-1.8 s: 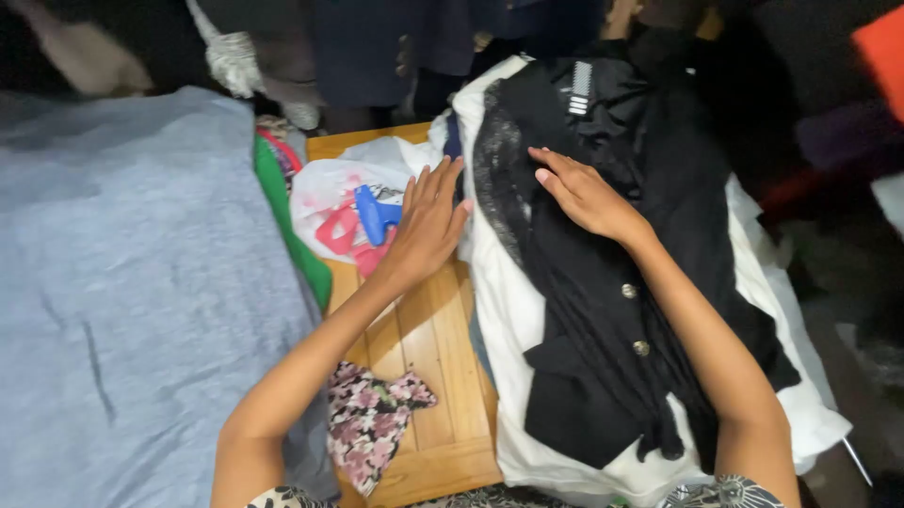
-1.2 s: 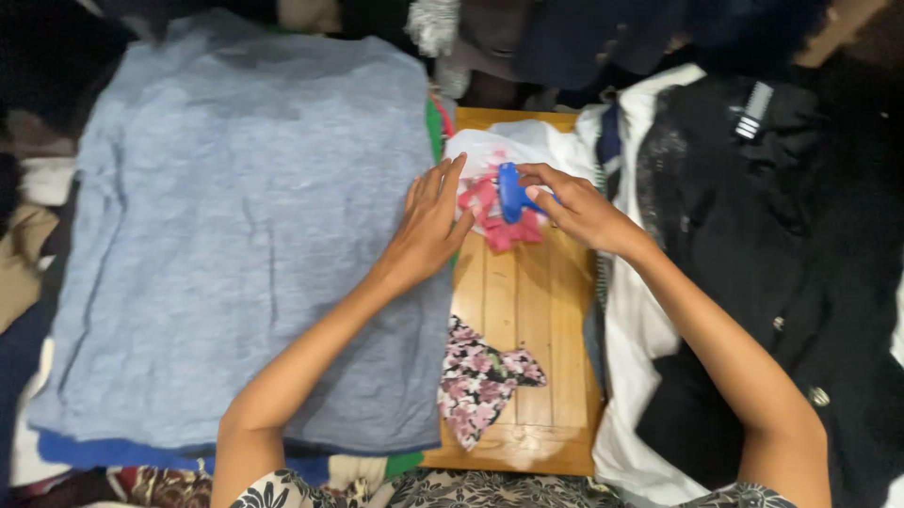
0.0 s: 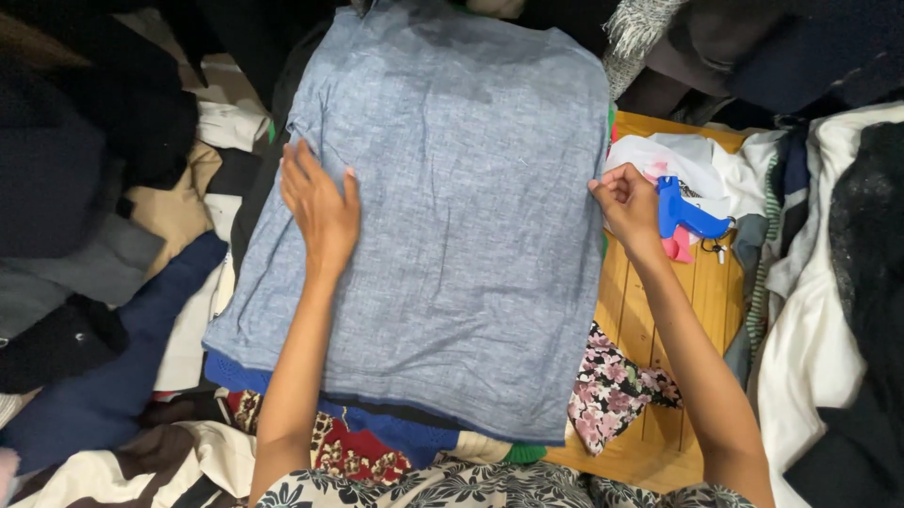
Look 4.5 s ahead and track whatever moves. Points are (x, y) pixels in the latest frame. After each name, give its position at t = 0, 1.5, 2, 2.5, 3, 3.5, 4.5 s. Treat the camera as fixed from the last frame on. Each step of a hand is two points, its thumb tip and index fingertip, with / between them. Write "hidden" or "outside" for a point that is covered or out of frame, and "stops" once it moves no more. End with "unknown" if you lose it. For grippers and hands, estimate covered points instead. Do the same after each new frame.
light blue short-sleeved shirt: (431, 226) (493, 258) (525, 254) (551, 251) (578, 242) (601, 251) (563, 310)
left hand: (353, 174)/(304, 142) (593, 299)/(587, 291) (561, 282)/(562, 264) (544, 290)/(533, 252) (631, 341)/(638, 281) (603, 244)/(601, 242) (492, 278)/(463, 293)
right hand: (594, 182)/(603, 180) (611, 207)/(594, 208) (606, 249)/(608, 225) (638, 248)/(633, 231) (623, 278)/(637, 238) (686, 257)/(664, 243) (763, 376)/(761, 396)

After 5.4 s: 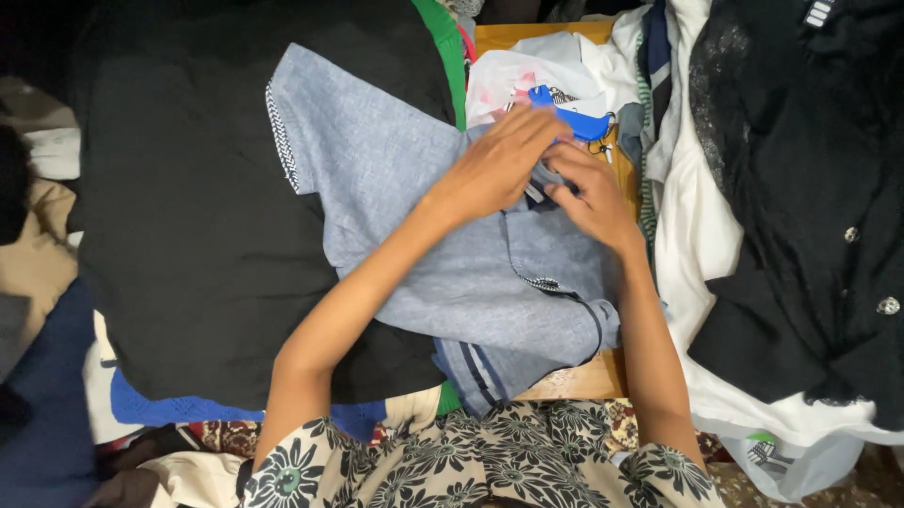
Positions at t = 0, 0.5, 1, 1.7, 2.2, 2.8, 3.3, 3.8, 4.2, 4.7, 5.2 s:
light blue short-sleeved shirt: (473, 261) (479, 264) (480, 278) (480, 283) (476, 277) (477, 273) (475, 276) (479, 271) (473, 274) stops
blue tagging gun: (568, 120) (568, 120) (568, 120) (568, 120) (568, 120) (568, 120) (568, 120) (556, 117) (549, 120) (569, 114) (568, 94)
left hand: (532, 158)/(566, 131) (453, 162)/(446, 145) (445, 216)/(423, 201) (510, 163)/(514, 168) (491, 198)/(487, 177) (498, 187)/(491, 182) (496, 190)/(486, 186) (506, 190)/(492, 194) (498, 198)/(487, 199) (494, 211)/(488, 200) (495, 203)/(496, 181)
right hand: (540, 183)/(546, 182) (590, 191)/(607, 208) (582, 186)/(607, 193) (519, 195)/(513, 184) (508, 204)/(513, 184) (514, 184)/(511, 182) (518, 181)/(521, 185) (581, 132)/(577, 105) (565, 134)/(555, 104) (569, 137)/(585, 113) (569, 106)/(578, 90)

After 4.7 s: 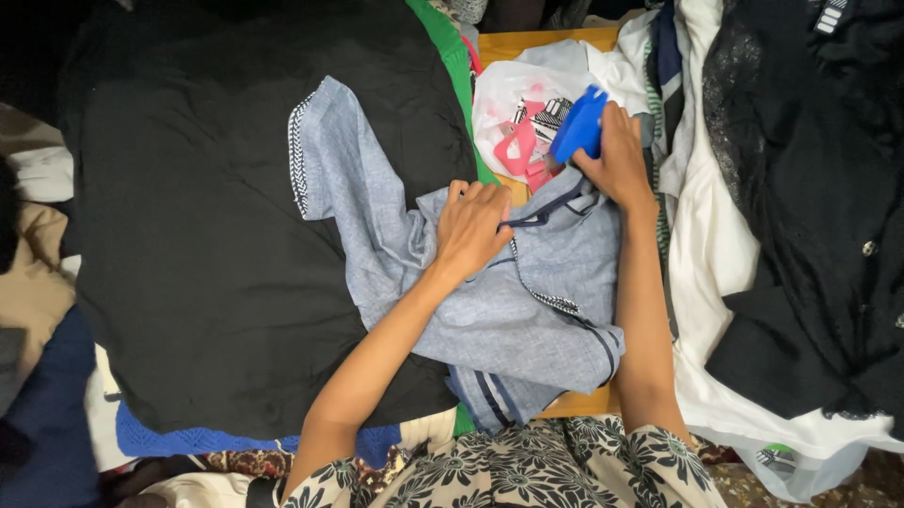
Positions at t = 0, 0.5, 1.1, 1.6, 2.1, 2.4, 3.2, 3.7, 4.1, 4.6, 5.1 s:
blue tagging gun: (579, 127) (576, 105) (579, 112) (569, 181) (612, 190) (605, 209) (568, 221) stops
black-and-white striped tag: hidden hidden hidden (523, 174) (512, 195) (500, 189) (506, 190) (511, 192) (516, 197) (528, 206) (536, 203)
left hand: (505, 229)/(500, 218) (506, 221)/(508, 199) (505, 220)/(509, 198) (507, 185)/(507, 170) (508, 197)/(508, 191) (499, 195)/(492, 171) (503, 199)/(502, 179) (506, 199)/(508, 182) (514, 205)/(516, 184) (531, 213)/(537, 193) (533, 209)/(539, 192)
right hand: (579, 150)/(596, 127) (578, 118)/(586, 102) (590, 132)/(595, 116) (540, 189)/(552, 161) (578, 182)/(572, 186) (621, 193)/(576, 199) (568, 224)/(538, 224) (565, 221)/(539, 222) (559, 220)/(533, 218) (548, 212)/(535, 217) (554, 211)/(537, 211)

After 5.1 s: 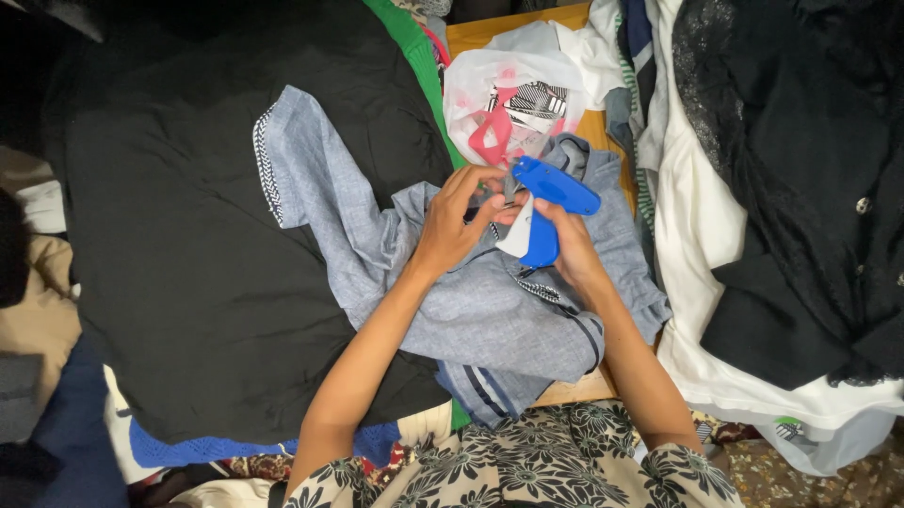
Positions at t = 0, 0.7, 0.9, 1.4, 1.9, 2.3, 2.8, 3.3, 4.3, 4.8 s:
blue tagging gun: (547, 202) (597, 186) (595, 189) (550, 215) (548, 216) (559, 214) (559, 215) (557, 223) stops
black-and-white striped tag: (508, 189) (559, 167) (556, 172) (505, 202) (505, 204) (517, 204) (516, 207) (511, 225) (504, 229) (503, 224)
left hand: (503, 195)/(507, 177) (492, 212)/(493, 183) (485, 208)/(494, 174) (482, 183)/(480, 179) (490, 183)/(496, 174) (477, 190)/(486, 188) (484, 187)/(489, 196) (502, 207)/(506, 207) (501, 216)/(500, 204) (500, 207)/(500, 196)
right hand: (529, 195)/(515, 198) (588, 184)/(566, 186) (582, 187)/(561, 191) (540, 218)/(521, 222) (537, 216)/(518, 220) (550, 213)/(526, 220) (550, 214)/(526, 222) (550, 228)/(529, 239) (521, 231)/(524, 243) (511, 224)/(520, 223)

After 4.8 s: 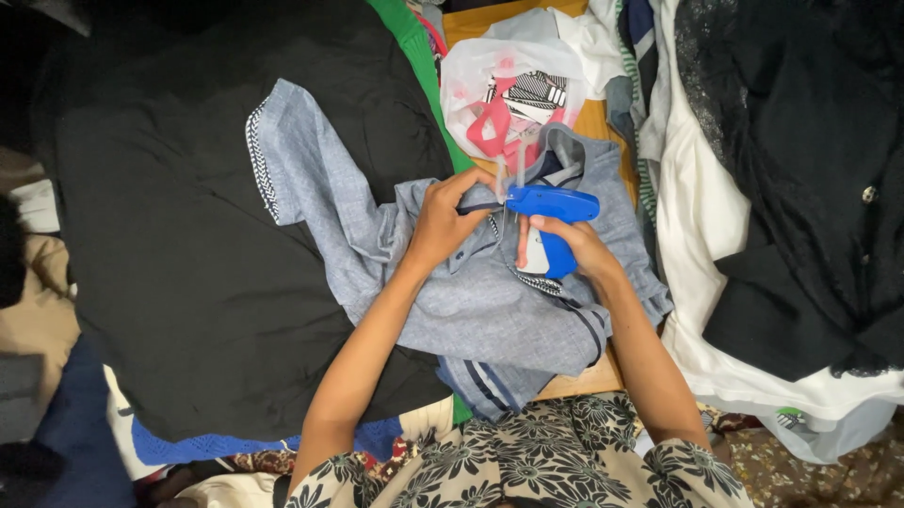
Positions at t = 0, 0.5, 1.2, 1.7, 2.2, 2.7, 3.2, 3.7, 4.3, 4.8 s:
blue tagging gun: (551, 217) (579, 198) (573, 185) (598, 175) (587, 82) (526, 55) (520, 81) (528, 90) stops
black-and-white striped tag: (503, 217) (503, 196) (508, 224) stops
left hand: (499, 200)/(499, 189) (487, 192)/(492, 176) (490, 209)/(507, 194) (488, 206)/(505, 185) stops
right hand: (511, 217)/(520, 216) (549, 197)/(545, 202) (555, 175)/(538, 190) (584, 169)/(567, 172) (549, 119)/(580, 50) (537, 73)/(530, 25) (534, 102)/(526, 52) (570, 128)/(542, 131) (552, 127)/(551, 121) (589, 118)/(566, 111)

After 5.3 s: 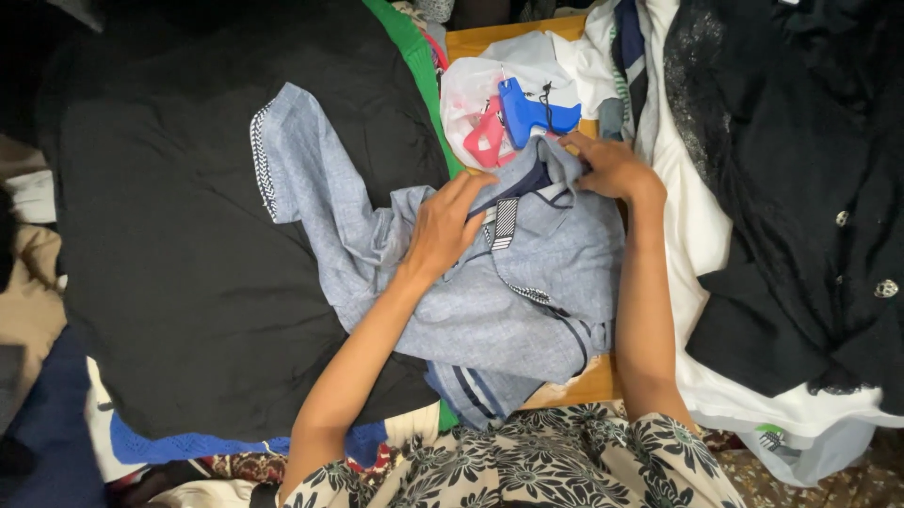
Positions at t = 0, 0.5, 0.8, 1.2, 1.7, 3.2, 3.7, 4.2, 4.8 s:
light blue short-sleeved shirt: (469, 291) (479, 281) (481, 275) (494, 267) (481, 278) outside (849, 233) (849, 147) (757, 146)
black-and-white striped tag: (504, 224) (503, 215) (508, 200) (521, 181) (500, 214) hidden (855, 88) outside outside
left hand: (483, 202)/(501, 181) (484, 211)/(464, 175) (412, 202)/(391, 186) (361, 261)/(351, 227) (414, 212)/(414, 202) outside/(895, 308) (722, 94)/(697, 86) outside outside
right hand: (581, 184)/(560, 151) (587, 173)/(576, 154) (604, 145)/(621, 143) (656, 100)/(666, 108) (555, 221)/(569, 185) outside outside outside outside

